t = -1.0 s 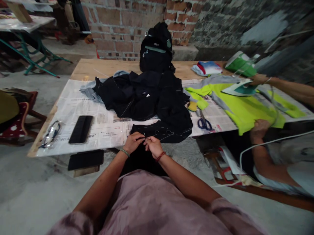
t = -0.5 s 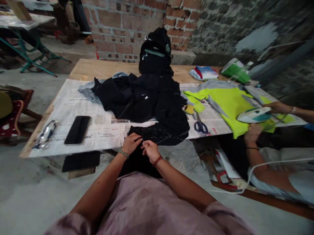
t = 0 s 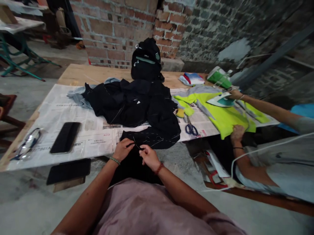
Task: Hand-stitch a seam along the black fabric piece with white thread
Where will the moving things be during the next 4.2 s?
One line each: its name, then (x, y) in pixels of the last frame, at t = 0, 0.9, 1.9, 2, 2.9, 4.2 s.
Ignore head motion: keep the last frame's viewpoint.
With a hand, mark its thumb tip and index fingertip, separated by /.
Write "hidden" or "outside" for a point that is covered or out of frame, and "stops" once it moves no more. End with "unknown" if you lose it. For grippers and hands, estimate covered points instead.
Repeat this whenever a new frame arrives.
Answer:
needle with white thread: (138, 147) (162, 171) (134, 141) (135, 142) (137, 139) (137, 139)
right hand: (140, 151)/(139, 148) (164, 178)/(161, 171) (134, 141)/(134, 142) (135, 141)/(135, 142) (137, 138)/(138, 138) (137, 137)/(138, 138)

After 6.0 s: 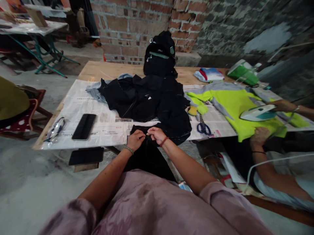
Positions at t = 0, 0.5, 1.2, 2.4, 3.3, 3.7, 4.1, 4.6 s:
needle with white thread: (147, 134) (148, 132) (146, 134) (141, 131) (166, 84) (178, 68) (195, 46) (171, 100)
right hand: (147, 131)/(149, 131) (148, 129)/(150, 130) (147, 131)/(148, 131) (146, 126)/(146, 125) (172, 88)/(165, 85) unknown

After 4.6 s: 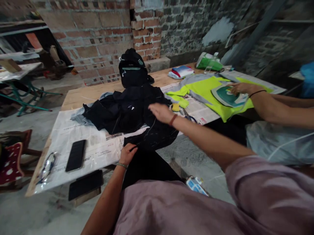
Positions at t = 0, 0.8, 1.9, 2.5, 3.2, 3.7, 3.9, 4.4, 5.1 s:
needle with white thread: (149, 108) (161, 127) (162, 126) (163, 126) (163, 127) (179, 87) (188, 65) (189, 40) (145, 129)
left hand: (137, 147)/(138, 147) (135, 147)/(132, 137) (138, 147)/(136, 142) (135, 147)/(134, 144) (137, 153)/(141, 152) (137, 154)/(141, 153) (138, 154)/(141, 153) (137, 154)/(140, 153) (136, 147)/(137, 145)
right hand: (152, 109)/(148, 109) (161, 127)/(160, 129) (163, 126)/(161, 127) (163, 126)/(162, 127) (164, 125)/(162, 127) (181, 83)/(178, 85) (193, 61)/(187, 64) (196, 34)/(188, 36) (146, 129)/(145, 131)

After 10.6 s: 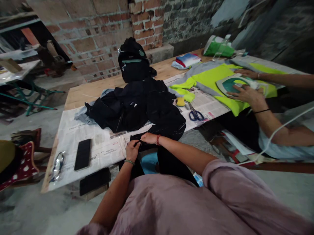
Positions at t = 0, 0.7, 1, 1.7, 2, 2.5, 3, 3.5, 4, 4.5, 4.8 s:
needle with white thread: (140, 140) (143, 151) (143, 147) (143, 148) (143, 148) (144, 143) (139, 142) (139, 142) stops
left hand: (139, 143)/(140, 142) (139, 144)/(139, 143) (141, 146)/(142, 146) (142, 148)/(143, 147) (140, 146)/(141, 145) (140, 145)/(140, 144) stops
right hand: (140, 141)/(143, 144) (143, 154)/(143, 152) (144, 146)/(143, 151) (144, 149)/(144, 152) (143, 149)/(143, 151) (145, 144)/(145, 146) (140, 143)/(138, 143) (141, 143)/(138, 144) (141, 142)/(139, 143) (140, 144)/(138, 146) (141, 145)/(139, 146)

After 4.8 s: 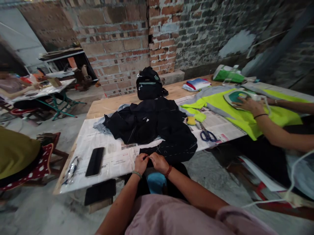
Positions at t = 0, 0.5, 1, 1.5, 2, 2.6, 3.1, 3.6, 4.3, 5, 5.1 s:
needle with white thread: (149, 157) (148, 151) (142, 149) (165, 123) (183, 100) (154, 160) (154, 160) (152, 162) (150, 161) stops
right hand: (152, 158)/(149, 159) (149, 149)/(149, 147) (145, 147)/(142, 148) (168, 125)/(164, 124) (183, 102)/(179, 101) (157, 162)/(153, 161) (156, 162)/(153, 162) (154, 164)/(151, 165) (152, 162)/(150, 166) stops

